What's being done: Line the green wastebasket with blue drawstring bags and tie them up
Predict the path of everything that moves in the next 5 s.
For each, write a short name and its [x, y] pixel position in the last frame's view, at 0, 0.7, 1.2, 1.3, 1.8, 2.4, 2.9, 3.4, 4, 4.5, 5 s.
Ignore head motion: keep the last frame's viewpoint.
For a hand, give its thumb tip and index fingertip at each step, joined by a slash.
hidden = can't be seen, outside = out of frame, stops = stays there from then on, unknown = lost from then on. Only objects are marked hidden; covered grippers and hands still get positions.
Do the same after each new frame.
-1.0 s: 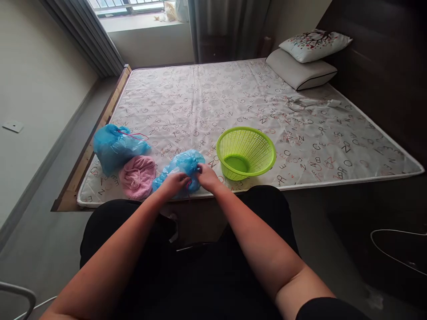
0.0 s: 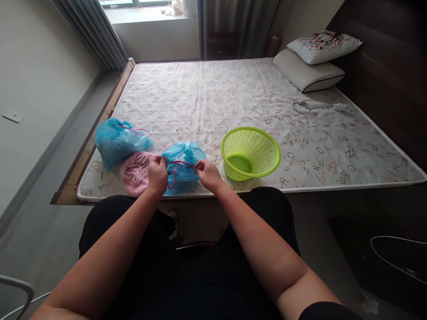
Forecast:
left hand: [167, 154]/[165, 159] [175, 155]/[173, 157] [187, 169]/[185, 168] [192, 171]/[190, 170] [185, 164]/[183, 168] [188, 168]/[187, 166] [190, 165]/[189, 168] [140, 152]/[140, 152] [170, 162]/[168, 160] [166, 156]/[165, 152] [162, 156]/[161, 148]
right hand: [195, 170]/[194, 170] [185, 176]/[184, 172] [191, 165]/[192, 165] [190, 166]/[192, 165] [195, 162]/[199, 166] [196, 161]/[195, 163] [196, 165]/[193, 166] [210, 162]/[203, 162] [217, 157]/[209, 159] [184, 184]/[176, 178] [196, 172]/[191, 171]

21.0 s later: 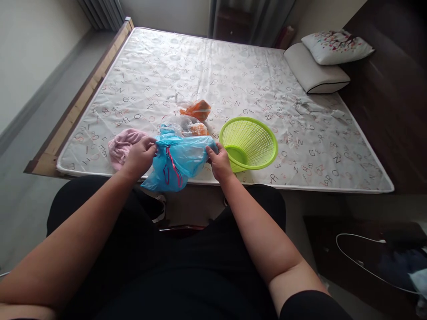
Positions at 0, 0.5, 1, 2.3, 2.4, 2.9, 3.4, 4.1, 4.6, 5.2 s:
blue drawstring bag: [177, 161] [177, 158] [177, 157] [175, 157] [175, 157] [178, 173] [181, 177] [177, 181] [180, 181] [179, 176]
left hand: [159, 146]/[157, 144] [154, 140]/[154, 138] [153, 138]/[153, 138] [145, 135]/[144, 134] [147, 135]/[146, 134] [176, 154]/[175, 151] [176, 153]/[175, 152] [184, 159]/[183, 158] [187, 157]/[185, 161] [178, 154]/[179, 152]
right hand: [206, 145]/[209, 148] [208, 144]/[213, 146] [210, 143]/[216, 145] [213, 142]/[218, 141] [213, 143]/[220, 138] [180, 161]/[180, 156] [187, 158]/[186, 159] [186, 158]/[187, 157] [185, 159]/[187, 158] [192, 153]/[193, 156]

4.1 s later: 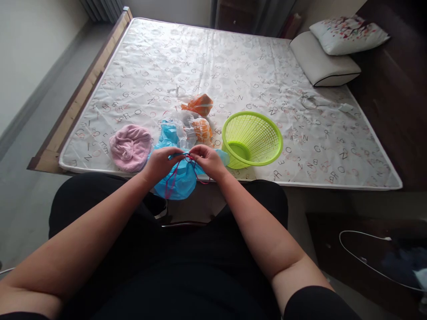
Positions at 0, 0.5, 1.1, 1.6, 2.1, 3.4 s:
blue drawstring bag: [178, 178] [182, 178] [181, 173] [179, 169] [168, 157] [210, 196]
left hand: [186, 155]/[185, 155] [189, 153]/[187, 158] [179, 150]/[180, 148] [172, 140]/[169, 144] [121, 125]/[130, 129] [170, 158]/[176, 155]
right hand: [188, 154]/[189, 154] [187, 155]/[188, 154] [193, 149]/[194, 152] [199, 148]/[203, 153] [215, 141]/[213, 146] [298, 163]/[285, 164]

